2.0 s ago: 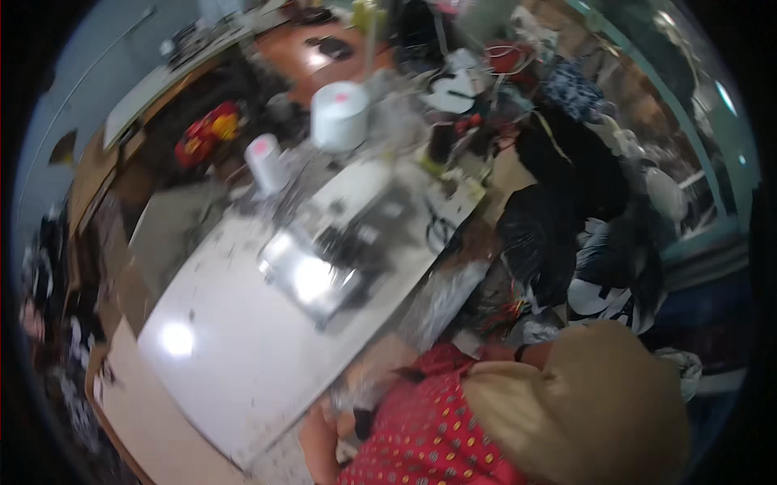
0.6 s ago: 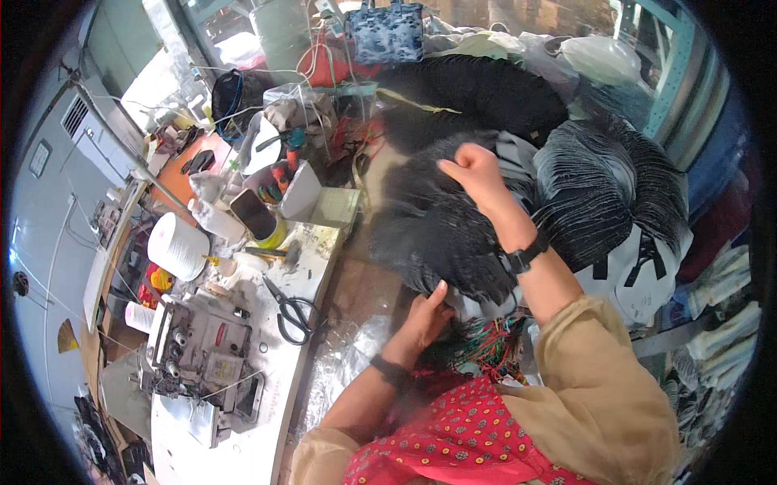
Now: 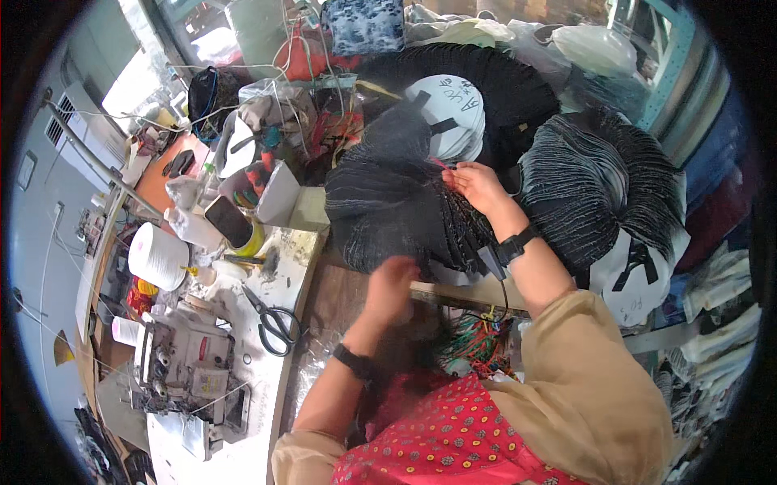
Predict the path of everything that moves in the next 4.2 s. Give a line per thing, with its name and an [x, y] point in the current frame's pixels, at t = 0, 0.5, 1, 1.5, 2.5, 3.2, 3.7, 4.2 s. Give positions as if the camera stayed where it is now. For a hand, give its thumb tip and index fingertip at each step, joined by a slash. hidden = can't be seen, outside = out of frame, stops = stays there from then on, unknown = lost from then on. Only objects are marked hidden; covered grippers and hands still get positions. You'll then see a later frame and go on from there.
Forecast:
yellow and pink tie strip: hidden hidden [363, 211] [383, 239] [352, 355] [264, 385] [254, 479] [265, 143]
left hand: [412, 272]/[413, 263] [409, 293]/[411, 281] [379, 225]/[360, 218] [427, 268]/[402, 257] [358, 451]/[362, 449] [215, 452]/[216, 445] [222, 484]/[215, 477] outside
right hand: [456, 167]/[453, 166] [443, 164]/[446, 161] [357, 214]/[346, 205] [368, 202]/[345, 187] [368, 213]/[345, 197] [343, 343]/[321, 323] outside [280, 194]/[259, 183]

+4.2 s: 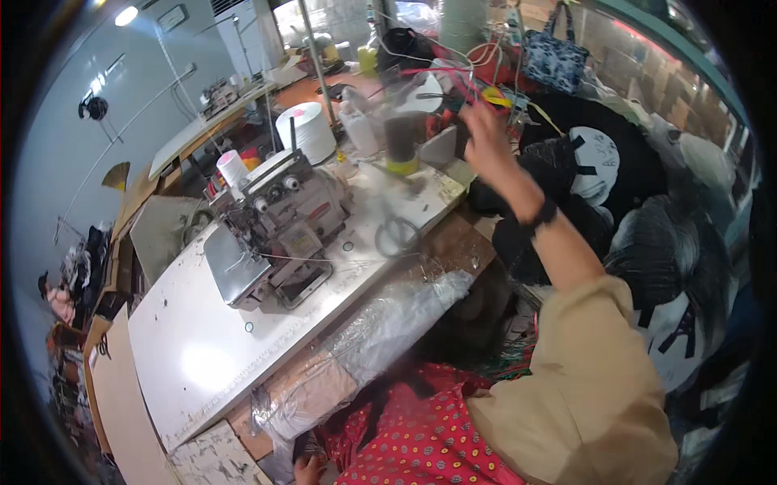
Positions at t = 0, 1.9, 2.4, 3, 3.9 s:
stack of black and grey fabric pieces: hidden [588, 245] [604, 219] [322, 352] [323, 348]
left hand: [324, 450]/[326, 439] [306, 383]/[313, 379] [318, 381]/[324, 380] [269, 387]/[270, 376] [298, 369]/[285, 352]
right hand: [472, 133]/[464, 115] [590, 195]/[598, 213] [587, 225]/[606, 216] [328, 389]/[312, 361] [326, 336]/[309, 302]

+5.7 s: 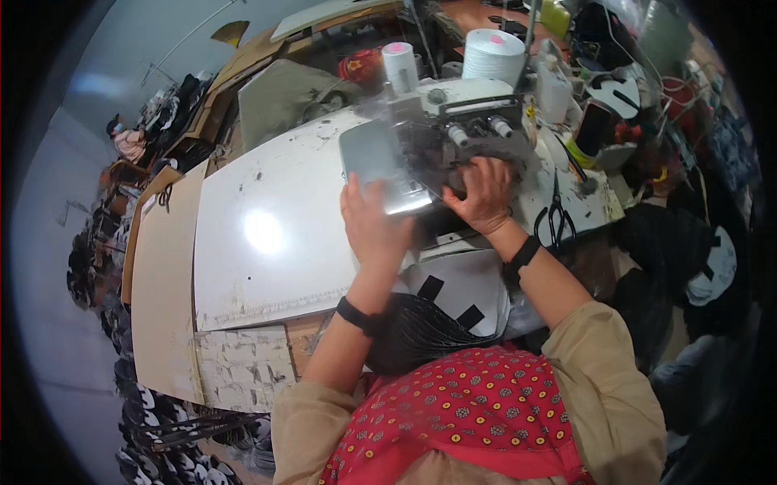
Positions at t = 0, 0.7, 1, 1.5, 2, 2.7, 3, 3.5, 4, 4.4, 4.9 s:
stack of black and grey fabric pieces: [439, 309] [422, 309] [427, 309] [421, 306] stops
metal tweezers: hidden hidden [566, 63] [466, 178] [458, 187] [461, 209] [459, 207] [456, 205] [465, 219] [461, 218] [458, 215]
left hand: [403, 221]/[381, 181] [423, 347]/[401, 352] [425, 341]/[403, 348] [426, 332]/[406, 339] [425, 330]/[407, 336] stops
right hand: [450, 186]/[464, 168] [512, 167]/[524, 152] [562, 58]/[555, 60] [457, 175]/[456, 173] [451, 183]/[451, 175] [452, 201]/[452, 194] [451, 202]/[450, 193] [451, 200]/[449, 191] [453, 207]/[452, 198] stops

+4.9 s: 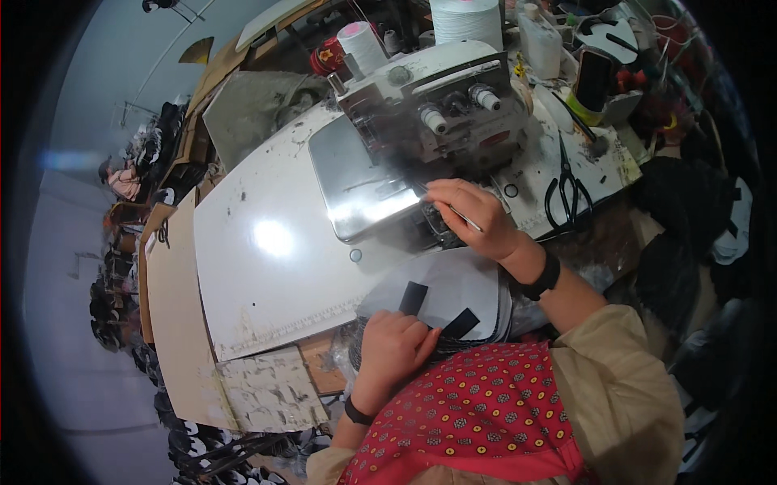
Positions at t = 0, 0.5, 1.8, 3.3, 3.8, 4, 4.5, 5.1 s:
metal tweezers: [453, 209] [450, 188] [459, 182] [451, 188] [437, 185] [448, 195] [433, 199] [465, 181]
right hand: [444, 202]/[437, 190] [437, 188]/[433, 173] [458, 172]/[443, 169] [449, 180]/[434, 177] [423, 178]/[414, 173] [430, 184]/[425, 174] [426, 184]/[421, 171] [449, 177]/[446, 166]

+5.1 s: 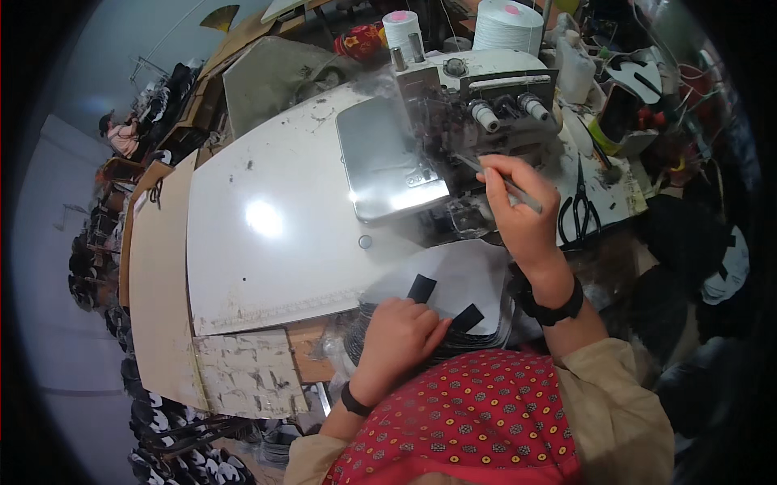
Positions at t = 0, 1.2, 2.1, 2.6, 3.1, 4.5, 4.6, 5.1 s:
stack of black and grey fabric pieces: [433, 303] [433, 303] [438, 301] [440, 303] [447, 298] [424, 324] stops
metal tweezers: [500, 183] [483, 199] [481, 213] [472, 223] [576, 182] hidden hidden hidden
left hand: [444, 323]/[426, 330] [446, 324]/[427, 332] [442, 323]/[426, 330] [437, 321]/[419, 331] [435, 318]/[421, 327] [460, 235]/[469, 225] [467, 247]/[474, 233] [427, 219]/[418, 199]
right hand: [484, 176]/[484, 165] [473, 192]/[470, 178] [471, 208]/[468, 195] [465, 226]/[465, 210] [574, 188]/[577, 175] [487, 185]/[503, 169] [482, 168]/[499, 155] [484, 159]/[495, 154]

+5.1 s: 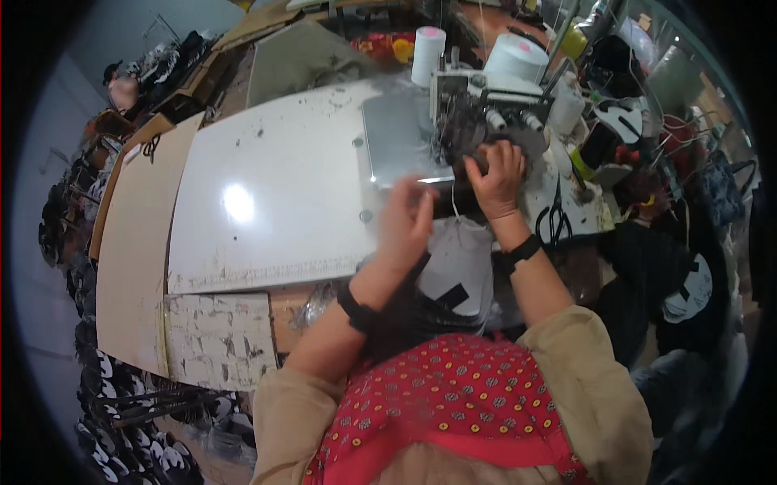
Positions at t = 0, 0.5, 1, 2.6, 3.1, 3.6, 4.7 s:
single black and grey fabric piece: hidden hidden [414, 254] [377, 168] [429, 118] [419, 153] [382, 176]
left hand: [427, 197]/[421, 179] [399, 137]/[387, 135] [334, 134]/[325, 136] [390, 211]/[396, 199] [380, 185]/[385, 162] [395, 170]/[406, 149] [356, 178]/[365, 191]
right hand: [476, 160]/[487, 156] [429, 249]/[424, 216] [429, 262]/[432, 254] [440, 191]/[438, 179] [431, 199]/[432, 194] [451, 204]/[439, 186] [443, 195]/[438, 178]

